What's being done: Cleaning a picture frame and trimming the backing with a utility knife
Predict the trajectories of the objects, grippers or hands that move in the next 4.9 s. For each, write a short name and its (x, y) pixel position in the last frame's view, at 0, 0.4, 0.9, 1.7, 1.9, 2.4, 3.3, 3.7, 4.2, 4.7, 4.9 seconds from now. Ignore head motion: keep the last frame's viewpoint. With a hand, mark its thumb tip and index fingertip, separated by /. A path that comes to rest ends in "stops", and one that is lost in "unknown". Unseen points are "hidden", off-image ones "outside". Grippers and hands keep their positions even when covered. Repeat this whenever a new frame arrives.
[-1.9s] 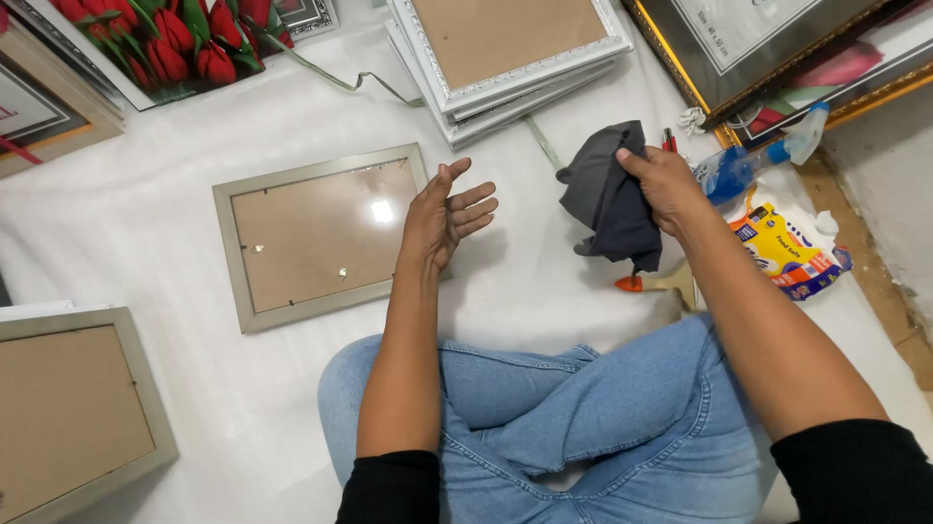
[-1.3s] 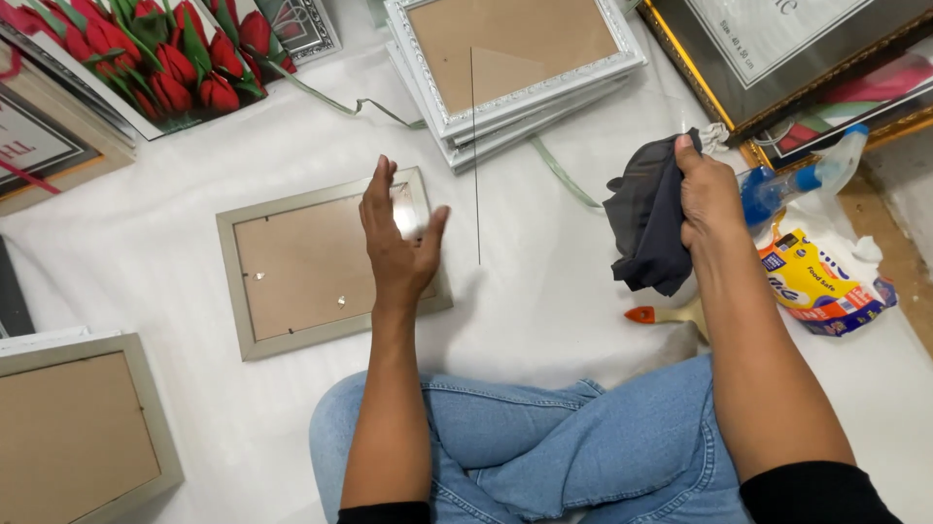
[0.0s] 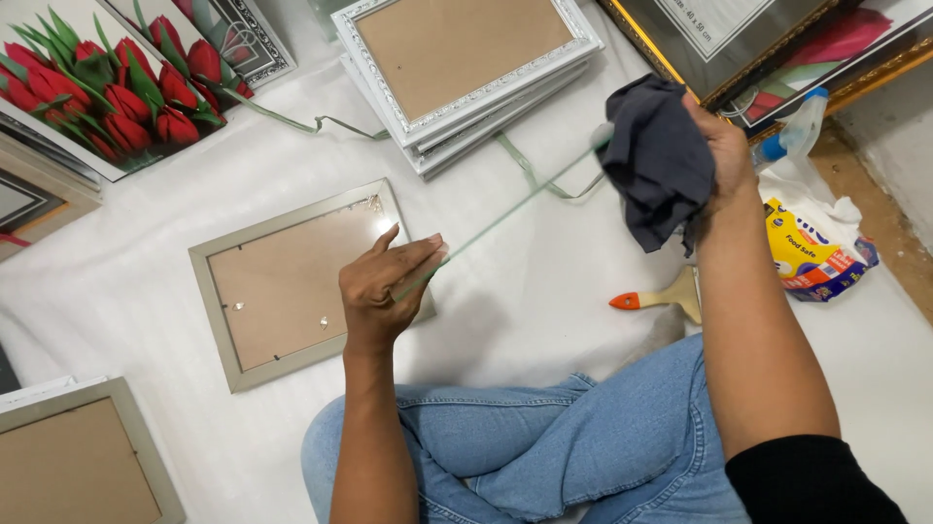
clear glass pane: (510, 211) (492, 225) (501, 256) (494, 260) (495, 258) (493, 251) (502, 248) (498, 253) (490, 256) (494, 265) (485, 256)
dark grey cloth: (656, 163) (704, 150) (565, 258) (510, 268) (557, 256) (474, 265) (470, 248) (561, 239) (450, 293) (492, 298) (430, 334)
left hand: (442, 252)/(441, 247) (426, 234)/(423, 242) (452, 237)/(452, 242) (392, 212)/(448, 215) (392, 214)/(437, 213) (382, 218)/(442, 210) (389, 218)/(435, 208) (383, 215)/(435, 203) (368, 225)/(434, 203) (378, 220)/(439, 202) (371, 223)/(429, 204)
right hand: (671, 119)/(648, 126) (700, 111)/(677, 121) (565, 211)/(585, 188) (523, 239)/(536, 202) (565, 229)/(593, 208) (493, 237)/(491, 201) (446, 235)/(438, 206) (548, 197)/(555, 183) (466, 256)/(462, 228) (514, 264)/(518, 259) (452, 298)/(450, 286)

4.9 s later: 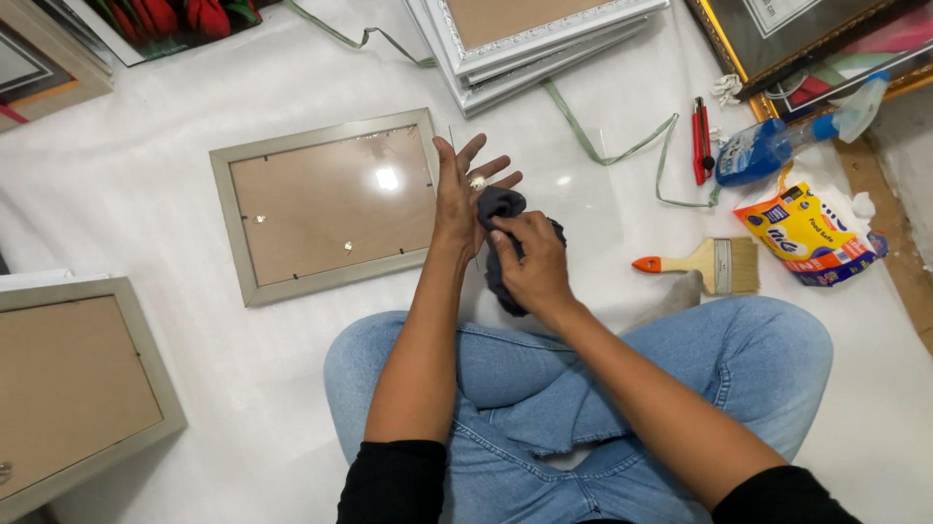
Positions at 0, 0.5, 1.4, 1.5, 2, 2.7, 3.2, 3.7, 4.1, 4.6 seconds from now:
clear glass pane: (534, 196) (530, 182) (518, 163) (520, 161) (542, 171) (551, 183) (557, 178) (569, 170) (547, 170) (538, 168)
dark grey cloth: (510, 245) (677, 200) (675, 118) (686, 118) (722, 89) (648, 95) (716, 121) stops
blue spray bottle: (773, 147) (773, 147) (773, 147) (773, 147) (773, 147) (773, 147) (773, 147) (780, 141) (719, 186) (646, 217)
left hand: (431, 140)/(479, 137) (475, 147)/(477, 128) (403, 124)/(441, 158) (408, 121)/(457, 140) (448, 125)/(473, 144) (469, 138)/(488, 158) (493, 138)/(496, 155) (502, 131)/(505, 140) (478, 129)/(491, 151) (444, 116)/(468, 139)
right hand: (493, 235)/(492, 223) (687, 160)/(682, 148) (623, 107)/(636, 142) (621, 108)/(636, 145) (677, 106)/(722, 80) (567, 184)/(528, 154) (738, 171)/(773, 207) (796, 119)/(810, 114) (699, 151)/(701, 156) (621, 166)/(616, 162)

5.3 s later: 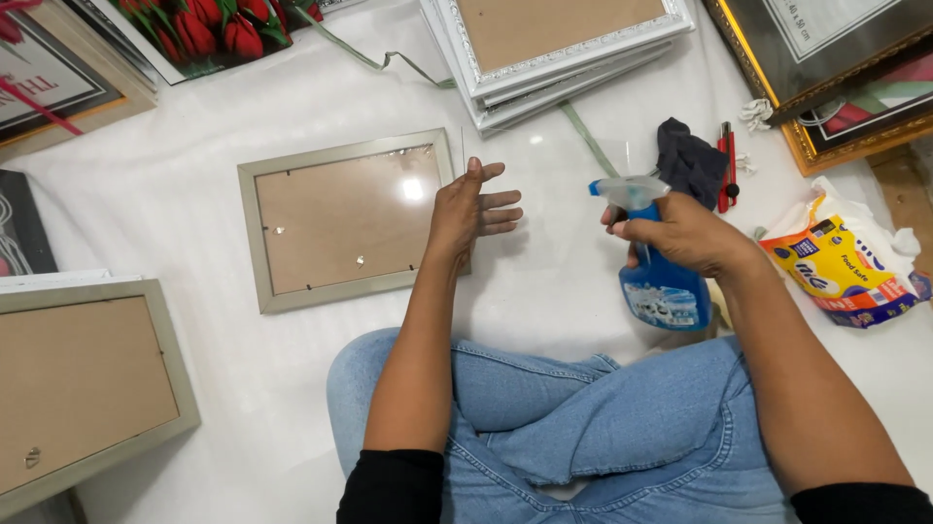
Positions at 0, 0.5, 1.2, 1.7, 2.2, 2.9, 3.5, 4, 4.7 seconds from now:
dark grey cloth: (690, 160) (690, 160) (690, 160) (690, 160) (690, 160) (690, 160) (690, 160) (724, 149) (490, 216)
blue spray bottle: (659, 272) (667, 262) (744, 151) (729, 63) (717, 70) stops
left hand: (471, 155)/(499, 170) (472, 157)/(499, 173) (483, 158)/(504, 175) (487, 147)/(505, 168) (477, 143)/(503, 166) (442, 146)/(498, 167) (440, 140)/(496, 167) (466, 147)/(498, 167) (460, 149)/(494, 152)
right hand: (618, 232)/(609, 213) (629, 227)/(619, 203) (781, 98)/(790, 65) (752, 24)/outside (572, 204)/(599, 194) (482, 189)/(519, 150) (515, 260)/(533, 229) (765, 127)/(768, 145) (481, 227)/(481, 213)

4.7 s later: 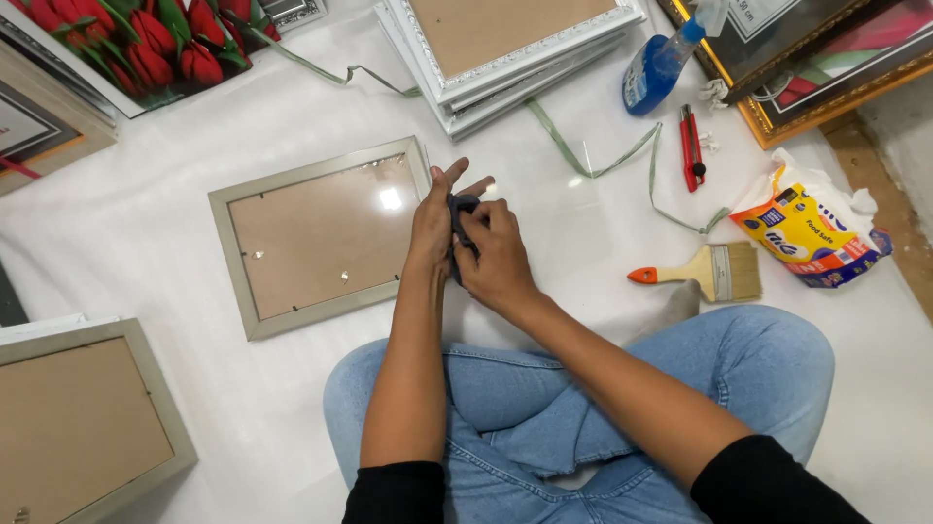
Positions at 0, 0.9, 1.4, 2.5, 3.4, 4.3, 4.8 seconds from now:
clear glass pane: (518, 215) (522, 205) (538, 223) (541, 227) (511, 187) (502, 182) (492, 165)
dark grey cloth: (464, 230) (531, 195) (501, 198) (495, 161) (571, 117) (490, 177) (555, 160)
left hand: (427, 163)/(462, 162) (445, 162)/(465, 160) (462, 186)/(481, 179) (487, 203)/(500, 192) (391, 167)/(417, 139) (397, 159)/(420, 135) (385, 161)/(408, 133)
right hand: (457, 237)/(455, 223) (529, 187)/(543, 171) (489, 237)/(485, 189) (486, 202)/(484, 155) (569, 162)/(574, 107) (504, 209)/(481, 169) (558, 187)/(555, 147)

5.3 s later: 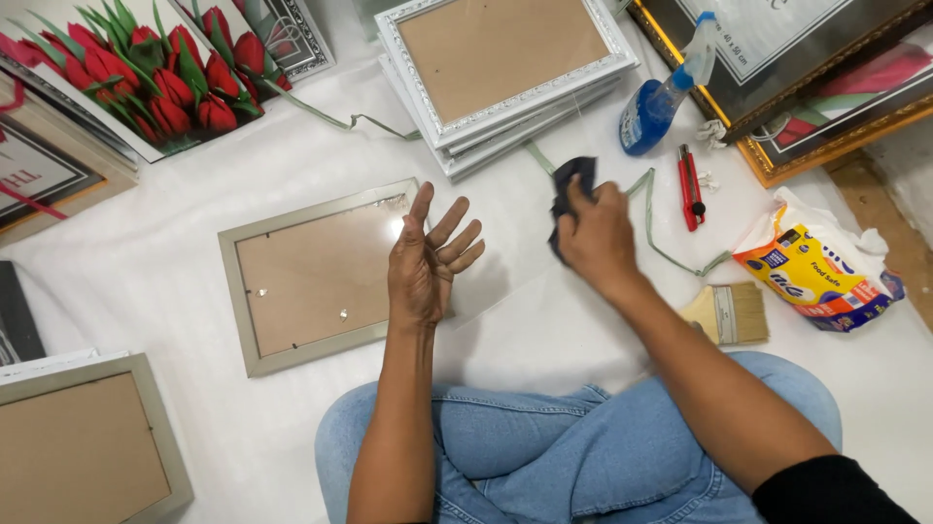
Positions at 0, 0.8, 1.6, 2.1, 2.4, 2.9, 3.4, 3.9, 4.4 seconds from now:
clear glass pane: (503, 226) (538, 254) (542, 254) (519, 242) (499, 231) (522, 250) (540, 246) stops
dark grey cloth: (571, 201) (513, 237) (543, 210) (467, 279) (569, 205) (494, 258) (512, 225) (605, 201) (559, 199)
left hand: (404, 216)/(428, 188) (450, 230)/(474, 207) (448, 227)/(504, 210) (397, 220)/(446, 196) (376, 215)/(413, 187) (423, 218)/(456, 195) (434, 219)/(469, 199) (436, 216)/(475, 202) (439, 220)/(478, 207)
right hand: (568, 220)/(570, 180) (519, 251)/(503, 207) (545, 228)/(535, 182) (478, 314)/(451, 283) (574, 219)/(563, 189) (507, 279)/(484, 233) (514, 263)/(509, 211) (613, 198)/(614, 159) (565, 212)/(552, 174)

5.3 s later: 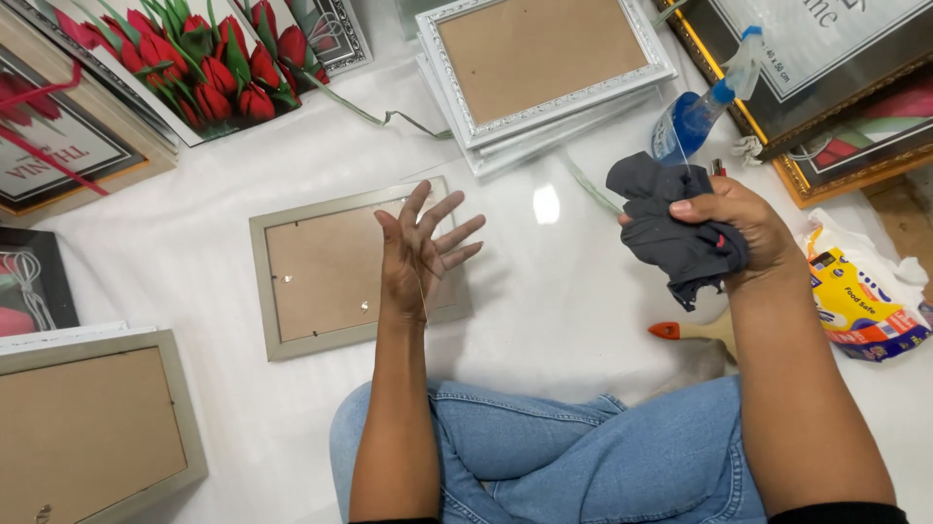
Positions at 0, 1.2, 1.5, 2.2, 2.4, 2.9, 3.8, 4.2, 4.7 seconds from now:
clear glass pane: (539, 233) (612, 259) (592, 219) (565, 239) (564, 255) (572, 265) (573, 251) (574, 236) (576, 243)
dark grey cloth: (676, 226) (765, 191) (687, 183) (610, 197) (508, 259) (529, 230) (544, 212) stops
left hand: (377, 219)/(427, 181) (567, 292)/(568, 271) (531, 249)/(549, 237) (467, 229)/(472, 208) (478, 233)/(475, 209) (499, 246)/(501, 224) (485, 222)/(500, 203) (512, 205)/(519, 187) (506, 212)/(524, 187)
right hand: (687, 215)/(643, 185) (764, 143)/(719, 160) (691, 138)/(688, 162) (599, 225)/(609, 193) (502, 293)/(496, 254) (525, 262)/(525, 218) (541, 231)/(557, 191) (522, 244)/(540, 192) (534, 244)/(539, 200)

